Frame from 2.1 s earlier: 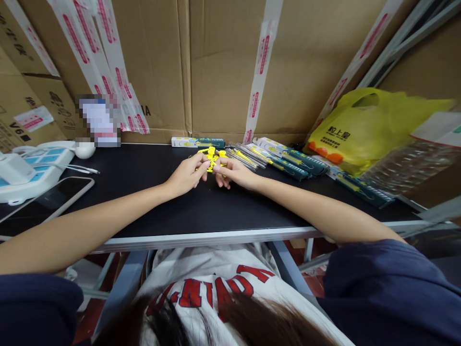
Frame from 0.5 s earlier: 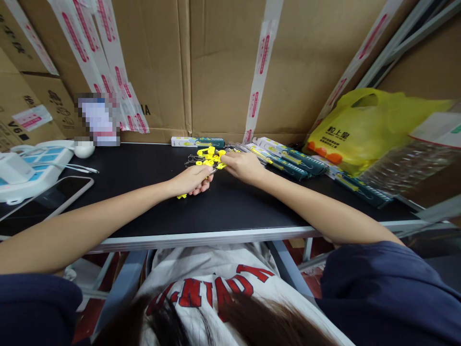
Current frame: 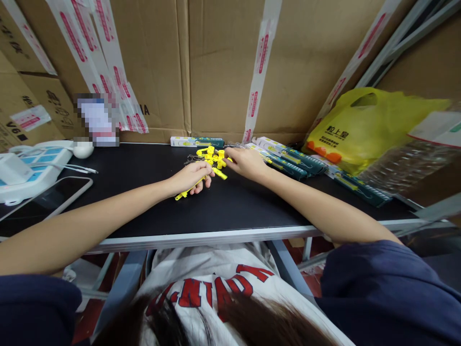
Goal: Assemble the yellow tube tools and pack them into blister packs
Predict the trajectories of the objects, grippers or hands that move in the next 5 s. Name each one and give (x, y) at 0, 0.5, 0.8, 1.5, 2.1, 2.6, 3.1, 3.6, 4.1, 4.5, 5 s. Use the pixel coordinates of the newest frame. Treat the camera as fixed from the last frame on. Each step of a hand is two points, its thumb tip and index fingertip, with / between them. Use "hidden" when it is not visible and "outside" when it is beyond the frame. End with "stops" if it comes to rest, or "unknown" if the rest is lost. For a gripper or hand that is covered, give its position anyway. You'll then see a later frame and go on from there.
long yellow rod tool: (194, 185) (194, 179) (194, 179) (194, 182) (197, 180) (201, 177) (213, 168) (219, 161) (239, 139) stops
clear plastic tube: hidden hidden (236, 153) (241, 133) (236, 140) (235, 145) (237, 144) (245, 139) (264, 110) (265, 110) (253, 124)
left hand: (211, 170)/(212, 176) (208, 161)/(207, 169) (208, 163)/(209, 167) (211, 167)/(209, 172) (215, 169)/(212, 173) (206, 174)/(210, 164) (214, 174)/(216, 145) (217, 168)/(212, 156) (216, 159)/(214, 169) (218, 168)/(217, 174) (215, 169)/(211, 173)
right hand: (225, 159)/(226, 159) (242, 149)/(244, 151) (238, 163)/(243, 159) (237, 139)/(242, 145) (224, 151)/(228, 151) (217, 159)/(222, 158) (222, 155)/(223, 154) (216, 163)/(219, 159) (232, 135)/(238, 133) (234, 132)/(240, 132) (226, 142)/(232, 145)

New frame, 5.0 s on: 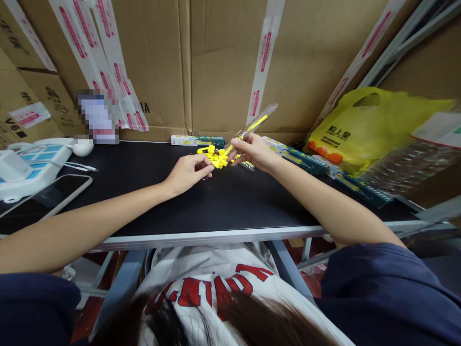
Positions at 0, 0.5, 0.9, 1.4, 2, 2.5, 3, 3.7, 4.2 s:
clear plastic tube: (255, 123) (241, 140) (242, 139) (245, 139) (244, 140) (244, 141) (246, 139) (245, 142) (239, 143)
left hand: (215, 168)/(211, 172) (212, 170)/(208, 174) (211, 168)/(207, 173) (213, 168)/(209, 168) (216, 168)/(210, 166) (215, 167)/(204, 163) (214, 164)/(206, 163) (214, 168)/(207, 168) (217, 170)/(210, 161)
right hand: (227, 141)/(233, 144) (215, 157)/(220, 160) (221, 151)/(221, 154) (221, 153)/(220, 154) (220, 155)/(218, 156) (220, 154)/(219, 155) (222, 151)/(221, 152) (219, 158)/(220, 158) (219, 155)/(219, 162)

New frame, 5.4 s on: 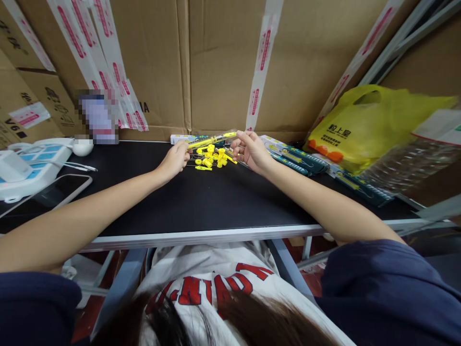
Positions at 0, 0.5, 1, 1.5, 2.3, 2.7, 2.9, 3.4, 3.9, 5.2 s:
long yellow rod tool: (210, 141) (207, 141) (190, 121) (188, 118) (204, 142) (205, 144) (204, 144) (204, 145) (203, 145) (205, 141)
clear plastic tube: (212, 139) (210, 140) (190, 118) (188, 115) (202, 141) (204, 143) (204, 143) (204, 144) (203, 144) (205, 140)
yellow tube collar cap: hidden hidden hidden hidden (225, 174) (225, 174) (225, 174) (225, 174) (225, 174) (236, 134)
left hand: (187, 145)/(191, 152) (185, 135)/(181, 146) (164, 127)/(169, 141) (163, 125)/(169, 140) (181, 139)/(180, 151) (183, 142)/(182, 152) (182, 141)/(181, 152) (183, 143)/(182, 152) (182, 143)/(182, 151) (179, 140)/(180, 150)
right hand: (235, 129)/(241, 136) (235, 130)/(237, 137) (209, 164)/(209, 162) (180, 158)/(181, 156) (228, 143)/(234, 139) (225, 147)/(231, 141) (226, 145)/(235, 138) (226, 144)/(232, 139) (226, 141)/(234, 141) (233, 132)/(246, 132)

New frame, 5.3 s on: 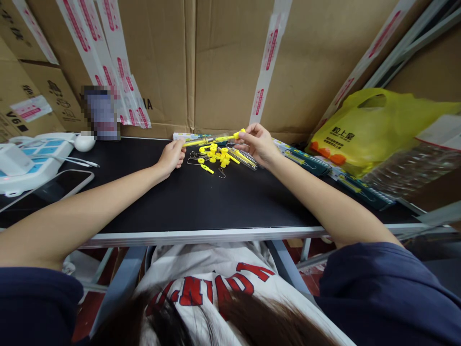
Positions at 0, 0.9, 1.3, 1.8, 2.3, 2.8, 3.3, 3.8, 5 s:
yellow tube collar cap: (239, 134) (233, 142) (236, 143) (235, 141) (237, 145) (234, 141) (235, 147) (234, 148) (229, 135)
right hand: (236, 133)/(249, 132) (233, 135)/(241, 137) (235, 130)/(240, 140) (235, 132)/(240, 137) (237, 135)/(236, 141) (234, 133)/(238, 145) (234, 133)/(240, 154) (234, 131)/(239, 154) (227, 166)/(221, 164)

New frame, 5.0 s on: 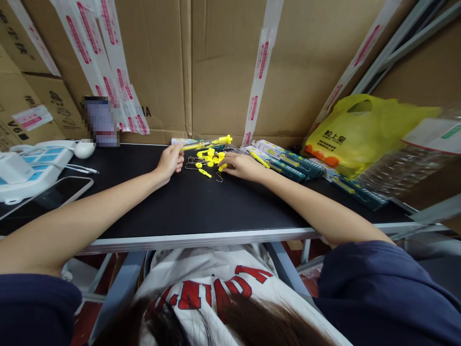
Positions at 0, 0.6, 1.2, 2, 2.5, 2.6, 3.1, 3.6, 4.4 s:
yellow tube collar cap: (225, 140) (224, 142) (225, 144) (226, 148) (226, 147) (226, 147) (225, 149) (223, 147) (224, 152)
small yellow end cap: (223, 167) (233, 141) (232, 143) (230, 147) (232, 146) (232, 146) (231, 149) (228, 146) (230, 181)
left hand: (182, 142)/(181, 152) (181, 142)/(180, 152) (182, 143)/(180, 152) (185, 144)/(183, 154) (190, 145)/(187, 159) (191, 145)/(188, 158) (186, 142)/(185, 157) stops
right hand: (225, 170)/(219, 168) (229, 145)/(237, 139) (229, 146)/(236, 141) (226, 152)/(231, 146) (227, 154)/(231, 147) (227, 154)/(230, 147) (225, 156)/(230, 147) (227, 153)/(233, 145) (231, 179)/(233, 173)

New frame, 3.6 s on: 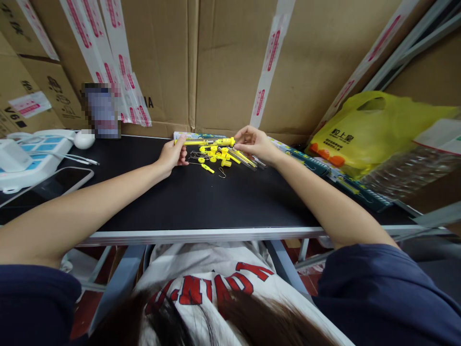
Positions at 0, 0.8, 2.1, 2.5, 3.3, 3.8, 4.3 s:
small yellow end cap: (233, 141) (233, 177) (235, 146) stops
right hand: (231, 148)/(238, 140) (234, 175)/(236, 169) (232, 150)/(237, 147) (233, 146)/(236, 147) (233, 137)/(238, 151) stops

